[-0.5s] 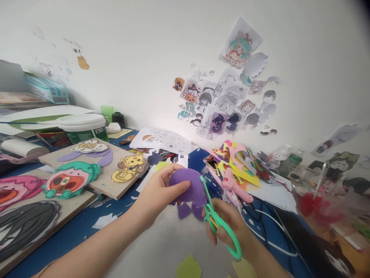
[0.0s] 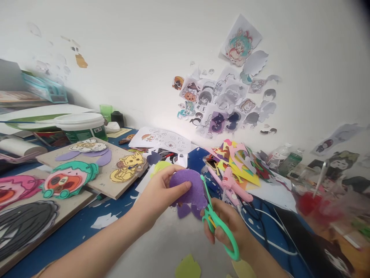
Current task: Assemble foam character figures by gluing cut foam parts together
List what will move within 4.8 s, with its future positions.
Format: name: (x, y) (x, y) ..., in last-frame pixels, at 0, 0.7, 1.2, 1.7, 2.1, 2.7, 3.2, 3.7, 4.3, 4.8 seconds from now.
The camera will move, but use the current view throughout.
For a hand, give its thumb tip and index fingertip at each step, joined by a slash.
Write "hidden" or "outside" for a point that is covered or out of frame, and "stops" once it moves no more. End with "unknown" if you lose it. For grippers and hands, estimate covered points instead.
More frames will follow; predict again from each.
purple foam hair piece: (190, 188) (192, 190) (195, 193) (195, 193) (195, 192) (196, 196) (196, 195) (193, 195) stops
green-handled scissors: (214, 218) (212, 213) (215, 216) (214, 215) (216, 212) (216, 217) (216, 216) (218, 213) (216, 205) (234, 180)
left hand: (195, 181)/(191, 178) (195, 180)/(191, 179) (198, 183)/(192, 183) (198, 184)/(192, 184) (198, 183)/(192, 183) (199, 188)/(194, 188) stops
right hand: (214, 233)/(201, 217) (211, 224)/(201, 211) (216, 225)/(199, 210) (211, 224)/(200, 209) (215, 221)/(203, 208) (216, 225)/(201, 210) (211, 226)/(200, 213) (211, 221)/(205, 209) (209, 210)/(207, 201) (240, 187)/(239, 183)

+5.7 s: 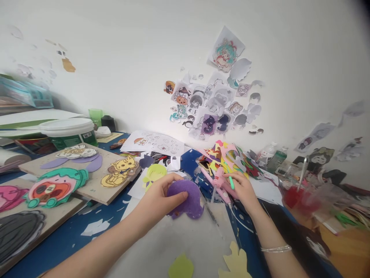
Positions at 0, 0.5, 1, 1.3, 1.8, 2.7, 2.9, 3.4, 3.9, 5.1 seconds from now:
purple foam hair piece: (185, 197) (187, 202) (190, 205) (186, 198) (197, 191) (199, 190) (207, 185) (195, 211) (195, 198) (194, 197)
green-handled scissors: (231, 181) (251, 199) stops
left hand: (193, 191)/(187, 189) (191, 198)/(189, 195) (194, 202)/(191, 197) (191, 192)/(187, 190) (200, 206)/(197, 193) (200, 206)/(188, 216) (197, 204)/(185, 221) (197, 198)/(192, 201) (193, 190)/(188, 194) (191, 189)/(188, 194)
right hand: (231, 178)/(223, 177) (208, 197)/(203, 195) (210, 191)/(211, 200) (225, 177)/(226, 182) (207, 189)/(209, 197) (212, 186)/(214, 194) (217, 182)/(218, 190) (203, 193)/(202, 201) (205, 193)/(207, 199) (217, 185)/(216, 196)

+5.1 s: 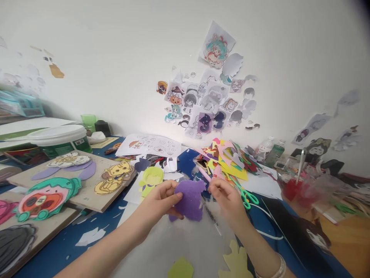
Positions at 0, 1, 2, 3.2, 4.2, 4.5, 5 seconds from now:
purple foam hair piece: (190, 199) (187, 196) (193, 198) (186, 186) (184, 192) stops
pale yellow foam body cutout: (236, 261) (236, 261) (236, 261) outside (205, 221) (195, 203) (193, 203)
left hand: (186, 191)/(184, 197) (182, 187)/(182, 192) (189, 192)/(188, 195) (178, 182)/(179, 189) (177, 182)/(177, 192) (179, 183)/(178, 193) (181, 185)/(182, 194)
right hand: (213, 185)/(213, 196) (223, 179)/(221, 191) (208, 188)/(207, 190) (234, 265)/outside (209, 206)/(211, 203) (207, 194)/(209, 190) (203, 195)/(201, 193)

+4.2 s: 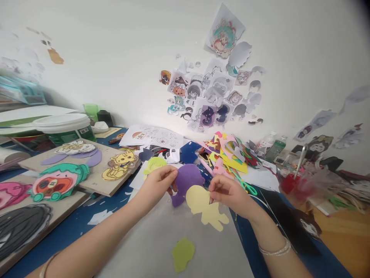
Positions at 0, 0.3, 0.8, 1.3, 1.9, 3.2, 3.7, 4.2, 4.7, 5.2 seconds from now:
purple foam hair piece: (187, 181) (184, 182) (184, 182) (185, 180) (198, 183) (194, 180) (198, 189) (197, 193) (208, 235) (202, 229)
pale yellow foam body cutout: (206, 207) (197, 191) (195, 191) (193, 191) (199, 182) (193, 200) (198, 207) (182, 225) (176, 219) (179, 218)
left hand: (180, 171)/(180, 180) (181, 172)/(181, 182) (184, 174)/(185, 182) (186, 172)/(186, 182) (186, 185)/(189, 182) (187, 186)/(188, 177) (189, 195)/(186, 195) (183, 184)/(179, 188) (174, 235)/(168, 209) (166, 232)/(175, 209)
right hand: (210, 194)/(212, 192) (209, 183)/(211, 180) (204, 184)/(203, 182) (203, 183)/(204, 183) (213, 183)/(209, 178) (203, 189)/(202, 185) (208, 198)/(204, 194) (212, 202)/(208, 199) (227, 233)/(219, 228) (223, 176)/(222, 170)

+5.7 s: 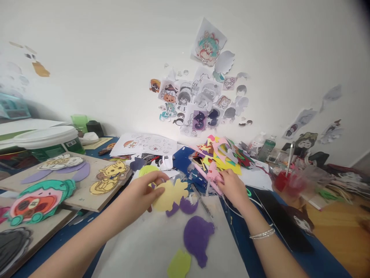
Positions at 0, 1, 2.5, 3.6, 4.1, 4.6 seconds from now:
pale yellow foam body cutout: (170, 195) (177, 187) (174, 190) (169, 188) (169, 189) (171, 192)
pink hot glue pen: (219, 177) (230, 163) (197, 199) (198, 199) (203, 191) (202, 191)
left hand: (169, 184)/(168, 181) (177, 182)/(180, 177) (170, 178)/(176, 172) (165, 175)/(168, 167) (164, 176)/(167, 169) (169, 178)/(173, 171)
right hand: (220, 179)/(219, 174) (225, 167)/(221, 172) (192, 202)/(207, 207) (196, 198)/(208, 207) (200, 191)/(203, 197) (201, 189)/(211, 202)

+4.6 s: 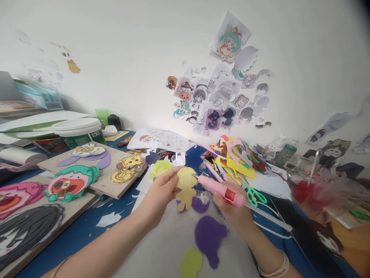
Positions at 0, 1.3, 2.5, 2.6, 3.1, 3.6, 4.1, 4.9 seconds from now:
pale yellow foam body cutout: (186, 188) (185, 186) (185, 187) (185, 187) (185, 187) (187, 192) (190, 193) (196, 206)
pink hot glue pen: (223, 191) (225, 190) (220, 194) (221, 195) (218, 198) (220, 199) (228, 181) (234, 183)
left hand: (184, 174)/(187, 168) (182, 171)/(186, 168) (182, 173)/(186, 168) (181, 173)/(186, 167) (182, 174)/(186, 167) (186, 177)/(192, 175) (186, 178)/(189, 181) (194, 184)/(196, 189)
right hand: (216, 189)/(226, 203) (217, 189)/(223, 199) (212, 192)/(220, 203) (213, 195)/(218, 203) (210, 195)/(222, 208) (212, 196)/(222, 206) (221, 182)/(232, 192) (214, 188)/(209, 194)

